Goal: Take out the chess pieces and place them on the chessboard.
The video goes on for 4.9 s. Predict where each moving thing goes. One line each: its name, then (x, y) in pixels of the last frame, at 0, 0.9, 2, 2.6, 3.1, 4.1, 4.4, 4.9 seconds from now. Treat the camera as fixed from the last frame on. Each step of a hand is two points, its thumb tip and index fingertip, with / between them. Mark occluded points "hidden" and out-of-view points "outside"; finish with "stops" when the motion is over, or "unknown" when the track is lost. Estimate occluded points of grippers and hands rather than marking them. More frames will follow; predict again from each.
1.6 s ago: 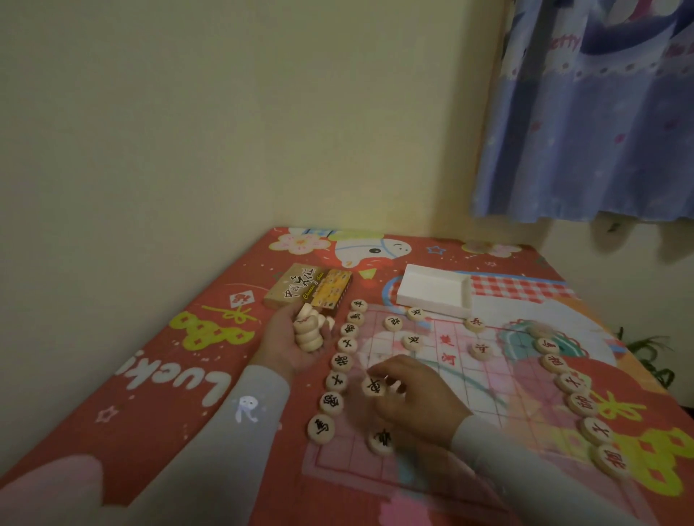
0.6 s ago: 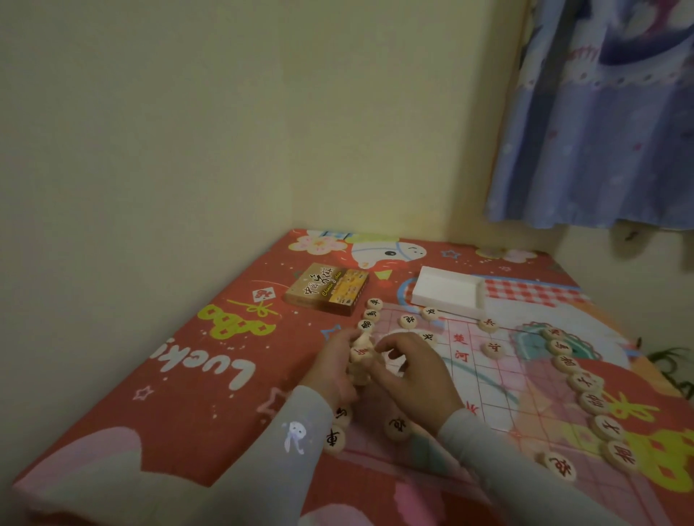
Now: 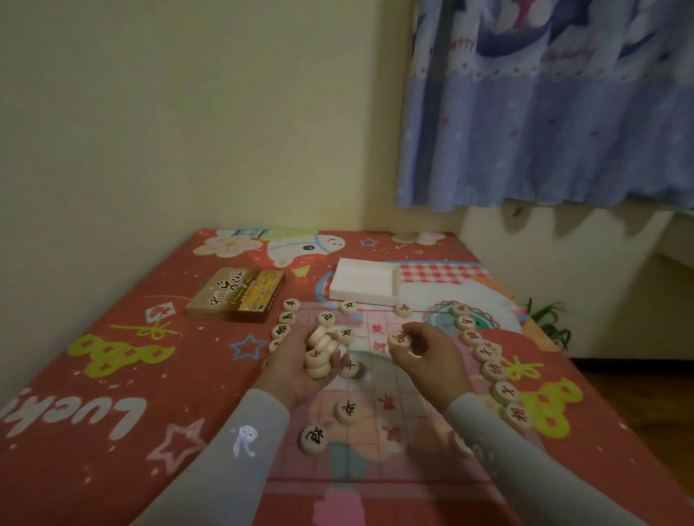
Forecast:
stack of round wooden chess pieces: (320, 352) (436, 374) (451, 387) (455, 396) (423, 379) (363, 329) (375, 335) (397, 351)
red horse chess piece: (399, 339) (535, 446) stops
red chariot chess piece: (317, 356) (428, 376) (580, 450) (545, 481) hidden hidden (550, 482) (550, 482)
red cannon chess piece: hidden hidden (443, 402) (449, 414) (422, 398) (424, 320) stops
left hand: (326, 325)/(338, 337) (444, 347)/(457, 365) (455, 363)/(459, 371) (462, 371)/(466, 382) (422, 360)/(418, 371) (365, 315)/(353, 325) (379, 318)/(375, 326) (401, 338)/(408, 340)
right hand: (392, 344)/(400, 328) (525, 450)/(532, 443) (575, 458)/(591, 463) (548, 476)/(554, 477) (428, 407)/(429, 399) (424, 316)/(427, 319) (416, 305)/(418, 306) (413, 342)/(410, 319)

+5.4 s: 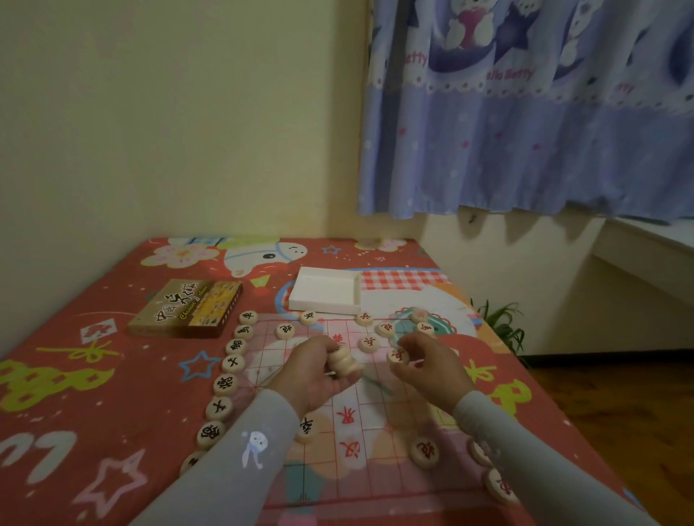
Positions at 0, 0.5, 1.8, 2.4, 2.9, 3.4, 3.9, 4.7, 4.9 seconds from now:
stack of round wooden chess pieces: (343, 362) (345, 377) (354, 381) (367, 409) hidden hidden hidden hidden hidden
red soldier chess piece: (398, 357) (380, 373) stops
red soldier chess piece: hidden hidden (358, 375) (381, 404) (408, 448) (400, 483) (407, 484) (407, 484) hidden
black soldier chess piece: hidden hidden hidden hidden (357, 399) (337, 400) (304, 474) (311, 505) hidden
left hand: (341, 352)/(341, 351) (353, 361)/(355, 365) (351, 380)/(359, 369) (379, 414)/(386, 395) (364, 390)/(368, 388) (344, 413)/(346, 398) (314, 491)/(311, 473) (202, 337)/(198, 341) (166, 315)/(154, 315)
right hand: (391, 360)/(394, 344) (377, 364)/(375, 361) (388, 422)/(387, 407) (383, 415)/(380, 396) (420, 462)/(415, 451) (395, 493)/(400, 482) (381, 425)/(383, 424) (279, 328)/(284, 329) (240, 303)/(244, 299)

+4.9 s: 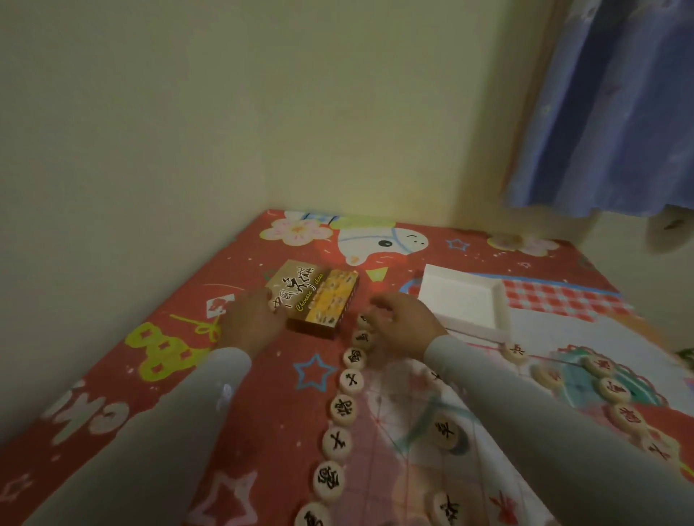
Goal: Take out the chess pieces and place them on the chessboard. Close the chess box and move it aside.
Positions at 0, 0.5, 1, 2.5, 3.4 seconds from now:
gold printed chess box lid: (309, 295) (321, 254) (455, 276) (445, 290) (231, 307)
left hand: (284, 304)/(272, 300) (296, 261)/(280, 255) (426, 273)/(424, 279) (415, 285)/(413, 283) (188, 310)/(194, 295)
right hand: (365, 307)/(367, 301) (347, 263)/(355, 251) (489, 277)/(483, 278) (476, 293)/(477, 302) (270, 320)/(273, 310)

